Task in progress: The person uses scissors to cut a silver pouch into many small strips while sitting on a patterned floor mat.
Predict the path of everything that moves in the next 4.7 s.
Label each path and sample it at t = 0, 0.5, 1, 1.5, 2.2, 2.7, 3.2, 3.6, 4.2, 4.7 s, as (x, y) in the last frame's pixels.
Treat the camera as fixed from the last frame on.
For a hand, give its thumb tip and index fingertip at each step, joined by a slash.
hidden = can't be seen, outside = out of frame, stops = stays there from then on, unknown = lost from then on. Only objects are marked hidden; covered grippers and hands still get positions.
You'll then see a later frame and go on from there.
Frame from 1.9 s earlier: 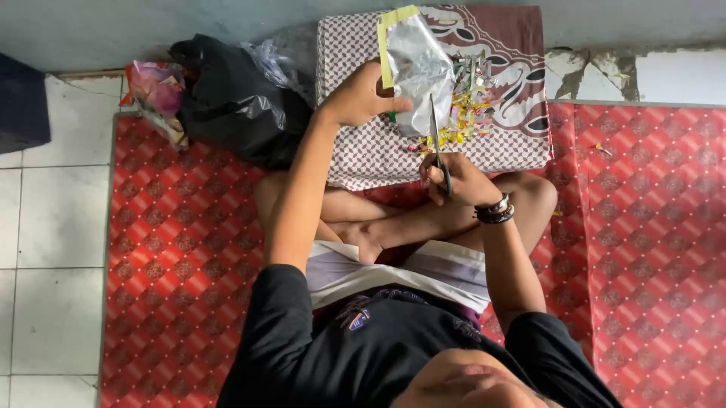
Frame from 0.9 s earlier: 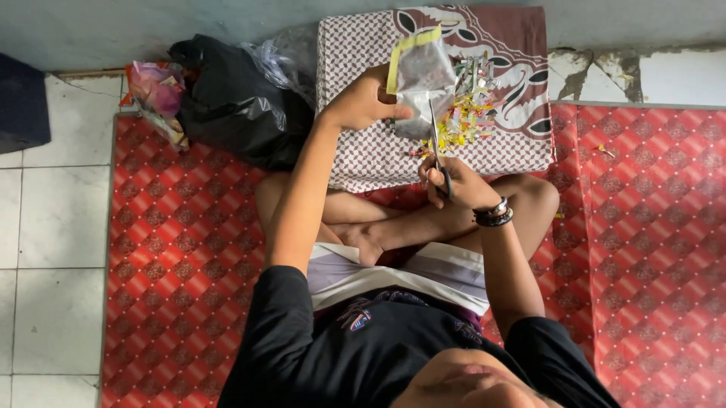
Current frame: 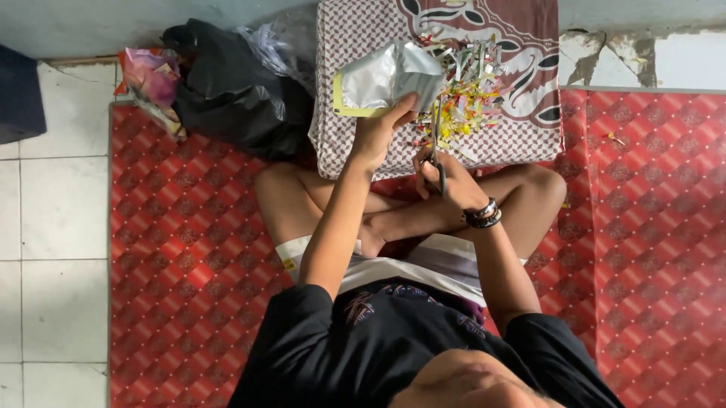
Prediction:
silver foil pouch with yellow edge: (388, 79) (387, 86) (388, 94) (389, 97) (386, 101) (384, 102) stops
black-handled scissors: (434, 151) (434, 156) (441, 150) (438, 148) (438, 149) (437, 148) (436, 148) (434, 146) (436, 144) (437, 135)
left hand: (417, 99)/(411, 97) (416, 98)/(406, 94) (418, 102)/(411, 101) (420, 103)/(411, 100) (409, 109)/(402, 105) (413, 108)/(400, 102) (407, 113)/(399, 107) (418, 117)/(411, 111) (416, 127)/(396, 112) (417, 113)/(415, 115)
right hand: (419, 162)/(410, 174) (420, 168)/(409, 178) (422, 165)/(415, 178) (417, 165)/(413, 177) (420, 164)/(413, 176) (420, 164)/(413, 176) (418, 162)/(414, 179) (415, 161)/(413, 181) (418, 156)/(414, 176) (419, 147)/(424, 176)

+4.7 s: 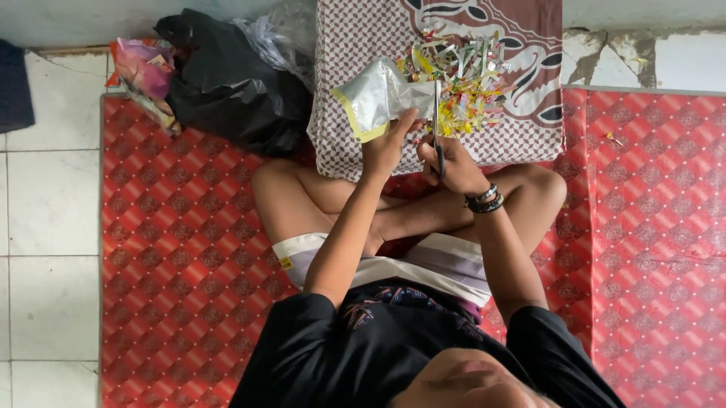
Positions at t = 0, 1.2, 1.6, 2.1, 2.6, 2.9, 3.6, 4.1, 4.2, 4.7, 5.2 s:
left hand: (417, 109)/(415, 112) (413, 89)/(401, 86) (415, 97)/(391, 86) (410, 96)/(394, 86) (412, 95)/(399, 91) (407, 96)/(390, 90) (411, 104)/(397, 96) (409, 107)/(401, 107) (408, 107)/(401, 105) (413, 106)/(394, 97) (414, 97)/(400, 96)
right hand: (418, 144)/(424, 174) (413, 149)/(418, 173) (417, 146)/(416, 166) (414, 152)/(417, 172) (411, 152)/(415, 175) (409, 149)/(413, 176) (408, 153)/(414, 178) (412, 153)/(413, 170) (413, 152)/(415, 171) (410, 145)/(410, 164) (413, 140)/(410, 158)

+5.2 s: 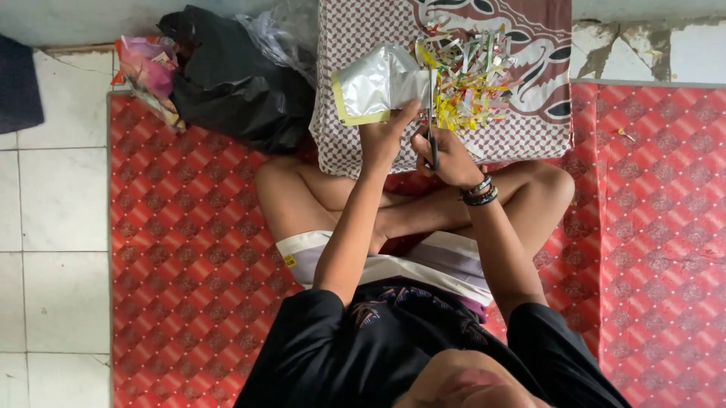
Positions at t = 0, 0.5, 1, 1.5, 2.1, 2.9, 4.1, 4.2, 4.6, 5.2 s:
silver foil pouch with yellow edge: (378, 84) (378, 86) (370, 90) (366, 93) (385, 107) (391, 100) (369, 87) (373, 88) (373, 86) (369, 90)
black-handled scissors: (431, 121) (431, 120) (463, 113) (444, 130) (462, 126) (436, 181) (432, 150) (430, 148) (423, 133) (418, 130)
left hand: (416, 93)/(402, 92) (418, 96)/(400, 92) (407, 92)/(400, 94) (407, 103)/(389, 89) (424, 128)/(407, 104) (418, 120)/(407, 105) (393, 110)/(386, 93) (398, 109)/(394, 97) (405, 99)/(395, 91) (399, 99)/(393, 96)
right hand: (415, 136)/(413, 155) (409, 133)/(415, 153) (445, 124)/(432, 147) (422, 146)/(417, 162) (437, 146)/(443, 163) (420, 223)/(447, 207) (411, 170)/(412, 172) (407, 169)/(415, 177) (400, 153)/(406, 162) (396, 145)/(401, 156)

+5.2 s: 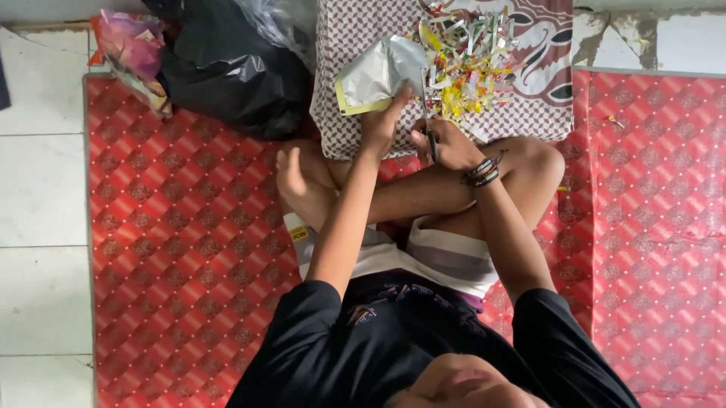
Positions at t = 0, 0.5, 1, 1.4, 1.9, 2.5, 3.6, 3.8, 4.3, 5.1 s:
left hand: (411, 83)/(403, 81) (400, 87)/(389, 68) (401, 88)/(389, 69) (410, 80)/(403, 77) (406, 85)/(403, 87) (407, 82)/(392, 75) (409, 84)/(394, 81) (409, 88)/(396, 89) (413, 89)/(395, 83) (425, 96)/(399, 81)
right hand: (407, 132)/(410, 144) (405, 125)/(416, 153) (405, 127)/(413, 147) (407, 122)/(414, 143) (408, 125)/(416, 147) (407, 122)/(416, 149) (408, 121)/(421, 150) (408, 123)/(420, 153) (407, 128)/(421, 153) (414, 113)/(423, 152)

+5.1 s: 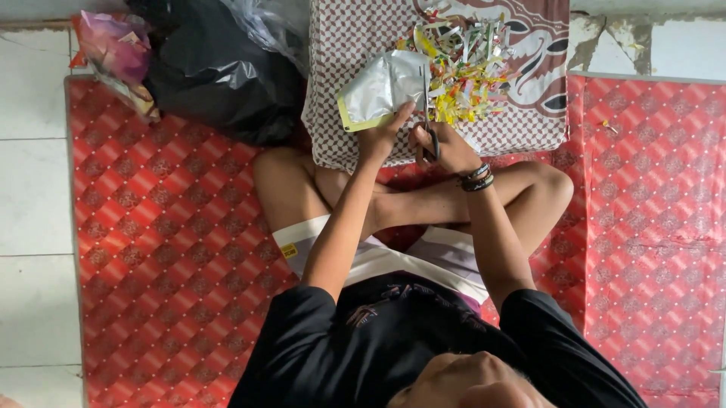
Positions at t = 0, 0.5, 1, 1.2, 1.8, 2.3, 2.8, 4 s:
black-handled scissors: (428, 117) (426, 116) (424, 113) (424, 111) (430, 109) (442, 115) (499, 0) outside
left hand: (421, 106)/(394, 89) (420, 106)/(401, 97) (416, 111)/(401, 101) (413, 108)/(395, 98) (408, 102)/(393, 88) (405, 88)/(396, 83) (402, 96)/(377, 69) (404, 97)/(386, 74)
right hand: (410, 125)/(419, 164) (408, 124)/(417, 165) (407, 123)/(418, 163) (408, 121)/(418, 153) (418, 116)/(431, 163) (442, 148)/(451, 132) (495, 1)/outside outside

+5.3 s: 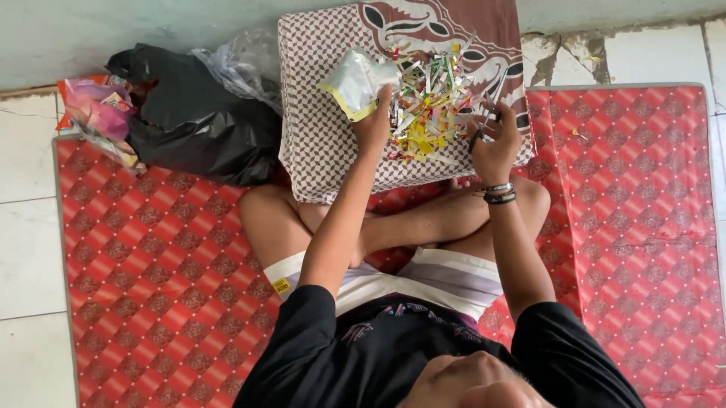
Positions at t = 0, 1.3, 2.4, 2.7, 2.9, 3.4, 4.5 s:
silver foil pouch with yellow edge: (358, 83) (365, 115) (371, 125) (367, 124) (365, 114) (359, 109) (366, 106)
black-handled scissors: (485, 110) (423, 160) (422, 153) (421, 148) (418, 141) (420, 127) (413, 147)
left hand: (393, 87)/(368, 86) (401, 133)/(385, 115) (414, 149)/(398, 128) (410, 144)/(393, 130) (412, 140)/(388, 120) (400, 124)/(369, 104) (398, 115)/(379, 104)
right hand: (470, 124)/(492, 104) (408, 181)/(402, 182) (403, 165)/(401, 168) (399, 164)/(400, 168) (396, 157)/(400, 161) (400, 143)/(404, 150) (394, 167)/(398, 163)

